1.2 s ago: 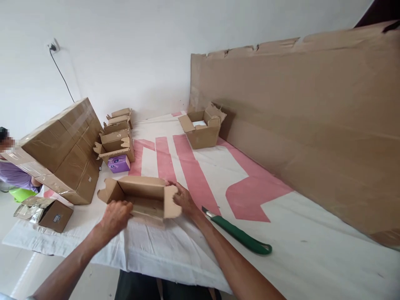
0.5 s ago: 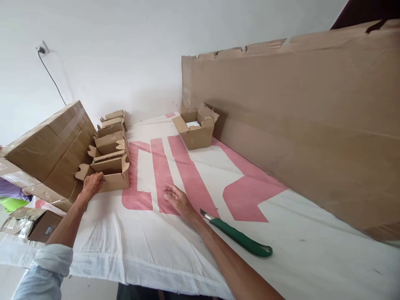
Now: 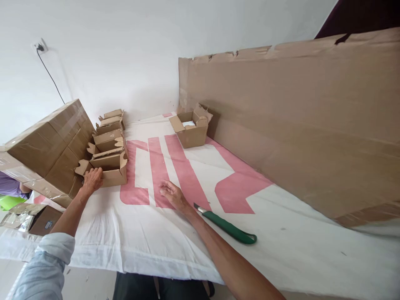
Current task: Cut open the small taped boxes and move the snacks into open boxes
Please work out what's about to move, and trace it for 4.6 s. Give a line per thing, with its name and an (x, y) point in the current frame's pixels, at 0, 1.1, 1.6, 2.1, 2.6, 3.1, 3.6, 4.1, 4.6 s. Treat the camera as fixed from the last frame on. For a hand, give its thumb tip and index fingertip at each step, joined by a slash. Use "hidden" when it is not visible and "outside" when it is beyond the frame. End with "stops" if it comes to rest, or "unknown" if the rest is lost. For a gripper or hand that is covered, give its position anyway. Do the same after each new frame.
empty open cardboard box: (106, 169) (101, 181) stops
green utility knife: (226, 226) hidden (196, 218) (195, 215) (192, 212) (166, 224) (167, 208) (165, 210) (129, 226)
small taped box with torn corrugated top: (33, 218) (33, 218) (37, 230) (46, 226) (120, 234) (132, 234) (137, 226) (133, 232) (131, 238)
left hand: (101, 179)/(102, 176) (91, 252)/(90, 244) (16, 228)/(8, 234) (28, 229)/(19, 228) (98, 242)/(95, 232) (101, 240)/(106, 239) (111, 238)/(114, 225) (114, 242)/(117, 224) (112, 246)/(115, 222)

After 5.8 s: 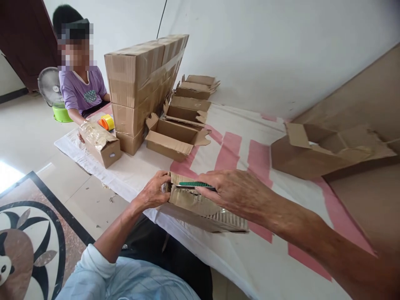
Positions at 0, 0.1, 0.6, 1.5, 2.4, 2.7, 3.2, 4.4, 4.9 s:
green utility knife: (199, 185) (202, 186) (218, 184) (302, 195) (299, 234) (315, 254) stops
small taped box with torn corrugated top: (205, 207) (207, 206) (204, 197) (209, 191) (217, 192) (217, 193) (212, 193) (211, 195) (215, 199)
left hand: (171, 195)/(183, 185) (171, 195)/(183, 185) (171, 190)/(181, 180) (168, 188)/(178, 178) (172, 185)/(180, 169) (180, 187)/(181, 165) (182, 186)/(181, 163) (171, 172)/(168, 166) (181, 185)/(175, 164)
right hand: (201, 185)/(202, 191) (203, 185)/(205, 191) (219, 185)/(225, 192) (299, 195)/(305, 206) (273, 218)/(266, 203) (260, 228)/(248, 224) (232, 212)/(230, 209) (262, 202)/(252, 192) (265, 211)/(252, 204)

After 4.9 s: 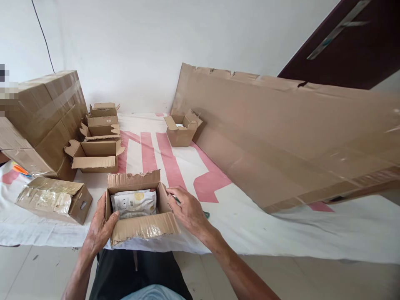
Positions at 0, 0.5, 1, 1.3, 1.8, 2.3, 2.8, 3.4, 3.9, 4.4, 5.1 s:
small taped box with torn corrugated top: (138, 208) (137, 208) (135, 206) (135, 206) (135, 208) (142, 227) stops
white Super Meal snack packets: (134, 203) (134, 203) (125, 210) (124, 214) (126, 217) (115, 200) (116, 208) (144, 236) (115, 185) (112, 155) (115, 157)
left hand: (115, 209)/(107, 190) (126, 224)/(109, 191) (126, 223)/(112, 191) (125, 223)/(110, 190) (127, 227)/(110, 189) (96, 191)/(97, 180) (106, 202)/(104, 171) (97, 175)/(118, 176) (105, 186)/(97, 175) (103, 165)/(98, 160) (108, 163)/(105, 162)
right hand: (170, 195)/(164, 194) (149, 198)/(147, 195) (145, 203)/(146, 203) (143, 206)/(146, 208) (140, 204)/(141, 206) (144, 186)/(138, 186) (145, 190)/(132, 189) (143, 177)/(141, 180) (157, 167)/(133, 165) (132, 148)/(126, 146) (124, 149)/(131, 155)

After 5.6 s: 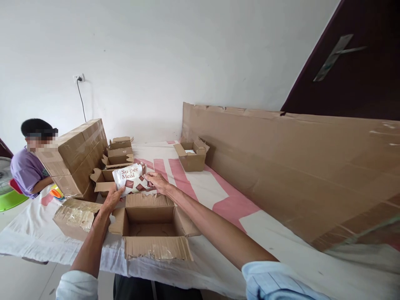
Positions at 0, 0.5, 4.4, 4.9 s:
white Super Meal snack packets: (132, 178) (131, 176) (165, 197) (145, 191)
left hand: (127, 186)/(125, 187) (127, 181)/(123, 182) (152, 193)/(152, 185) (138, 194)/(137, 192)

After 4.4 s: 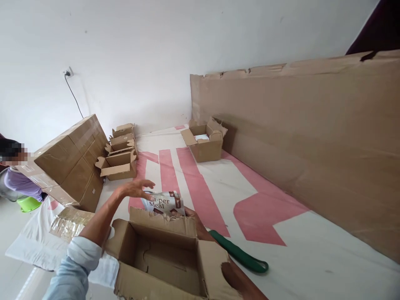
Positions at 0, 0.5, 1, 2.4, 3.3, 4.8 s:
small taped box with torn corrugated top: (164, 260) (164, 260) (164, 260) hidden (146, 202) (115, 182)
white Super Meal snack packets: (164, 204) (143, 196) (122, 179) (120, 174) (120, 174) hidden
left hand: (150, 199)/(152, 188) (136, 198)/(136, 196) (120, 170)/(119, 167) unknown

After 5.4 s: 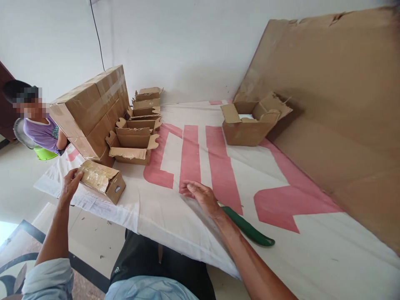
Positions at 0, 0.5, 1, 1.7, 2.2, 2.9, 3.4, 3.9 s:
small box with shiny tape: (102, 181) (111, 179) (114, 177) (123, 181) (125, 181) (127, 181) (129, 185) (129, 185)
small oval sticker: (118, 189) (118, 189) (137, 184) (152, 187) (158, 187) (182, 187) (170, 191) (123, 194)
left hand: (83, 171)/(82, 170) (90, 173)/(87, 171) (92, 172)/(88, 169) (103, 175)/(97, 173) (106, 175)/(100, 173) (110, 175)/(103, 174) (155, 201)/(149, 192) (133, 194)/(134, 200)
right hand: (185, 184)/(181, 183) (136, 190)/(132, 184) (131, 196)/(129, 184) (145, 193)/(143, 189) (151, 191)/(149, 192) (168, 188)/(164, 192) (158, 193)/(158, 198) (142, 197)/(141, 201)

